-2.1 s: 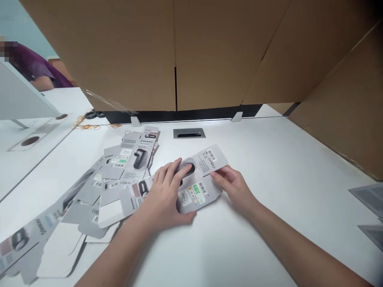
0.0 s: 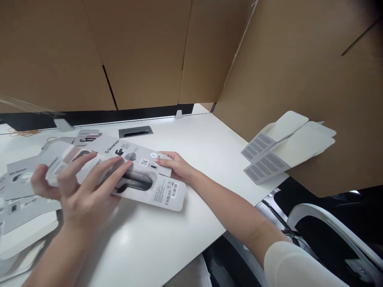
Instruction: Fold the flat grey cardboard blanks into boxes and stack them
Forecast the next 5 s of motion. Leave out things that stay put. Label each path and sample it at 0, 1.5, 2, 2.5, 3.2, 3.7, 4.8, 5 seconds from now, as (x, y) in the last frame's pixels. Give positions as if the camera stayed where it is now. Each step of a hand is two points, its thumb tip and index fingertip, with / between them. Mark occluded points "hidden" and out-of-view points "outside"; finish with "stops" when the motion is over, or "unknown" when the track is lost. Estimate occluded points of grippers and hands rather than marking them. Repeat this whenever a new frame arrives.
grey printed cardboard box blank: (123, 169) (117, 169) (118, 173) (110, 174) (126, 181) (130, 183) (108, 163) (108, 163)
left hand: (153, 170)/(146, 157) (114, 160)/(112, 163) (113, 159)/(124, 160) (108, 161)/(109, 164) (124, 168)/(138, 170) (126, 168)/(140, 169) (92, 158)/(112, 152) (93, 159)/(108, 154)
right hand: (153, 162)/(150, 160) (145, 168)/(143, 164) (144, 183)/(137, 161) (145, 184)/(140, 170) (155, 185)/(166, 185) (152, 184)/(164, 186) (148, 168)/(153, 171) (150, 168)/(149, 170)

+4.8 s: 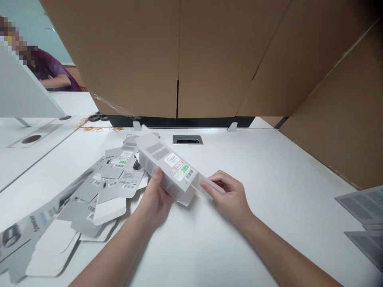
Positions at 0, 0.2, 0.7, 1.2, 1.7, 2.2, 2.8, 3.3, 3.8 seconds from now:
grey printed cardboard box blank: (168, 167) (168, 167) (164, 170) (163, 167) (171, 171) (178, 173) (176, 173) (181, 169) (152, 165)
left hand: (161, 162)/(170, 157) (161, 163)/(166, 157) (167, 164)/(163, 160) (157, 158)/(162, 157) (167, 166)/(172, 166) (177, 171)/(185, 172) (174, 171)/(183, 169) (170, 190)/(188, 169) (159, 164)/(161, 157)
right hand: (201, 182)/(205, 188) (203, 183)/(202, 186) (201, 185)/(201, 185) (198, 184)/(200, 190) (197, 200)/(209, 209) (196, 198)/(208, 213) (196, 197)/(204, 207) (197, 193)/(206, 204) (205, 176)/(211, 184)

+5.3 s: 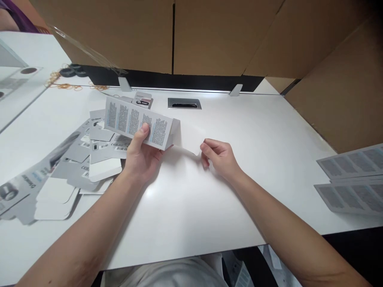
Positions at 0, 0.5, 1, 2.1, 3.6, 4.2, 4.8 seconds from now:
grey printed cardboard box blank: (144, 125) (147, 124) (147, 125) (166, 134) stops
left hand: (149, 120)/(154, 121) (155, 122)/(158, 122) (157, 122)/(160, 122) (177, 133)/(182, 131) (181, 136)/(182, 130) (187, 138)/(183, 130) (185, 137)/(182, 134)
right hand: (197, 142)/(202, 156) (196, 142)/(202, 156) (197, 145)/(203, 158) (190, 161)/(206, 130) (192, 157)/(200, 131) (190, 158)/(199, 138) (189, 160)/(198, 140)

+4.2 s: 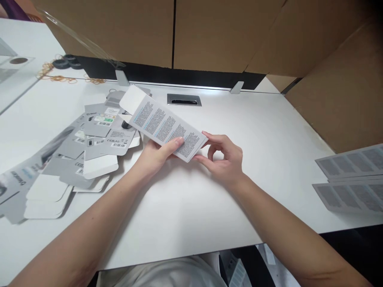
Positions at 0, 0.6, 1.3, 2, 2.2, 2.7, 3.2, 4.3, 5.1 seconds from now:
grey printed cardboard box blank: (167, 128) (167, 128) (169, 130) (169, 131) (168, 130) (167, 128) (162, 124) (146, 119) (195, 134)
left hand: (188, 135)/(183, 127) (185, 134)/(181, 131) (179, 133)/(181, 130) (181, 135)/(183, 131) (188, 138)/(185, 133) (181, 128)/(182, 130) (169, 119)/(177, 127) (181, 132)/(168, 133) (182, 163)/(177, 141)
right hand: (190, 156)/(199, 136) (189, 158)/(199, 137) (200, 151)/(200, 141) (199, 148)/(202, 143) (200, 145)/(201, 142) (183, 158)/(201, 129) (185, 158)/(200, 127) (184, 166)/(192, 144) (184, 161)/(191, 141)

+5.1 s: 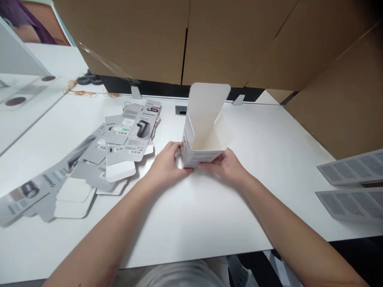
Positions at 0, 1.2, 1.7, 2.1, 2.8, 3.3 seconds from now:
grey printed cardboard box blank: (133, 133) (133, 133) (133, 133) (133, 133) (153, 128) (201, 139)
left hand: (191, 169)/(186, 148) (190, 169)/(188, 160) (190, 170)/(189, 161) (189, 162)/(189, 159) (160, 159)/(173, 141) (212, 180)/(224, 183)

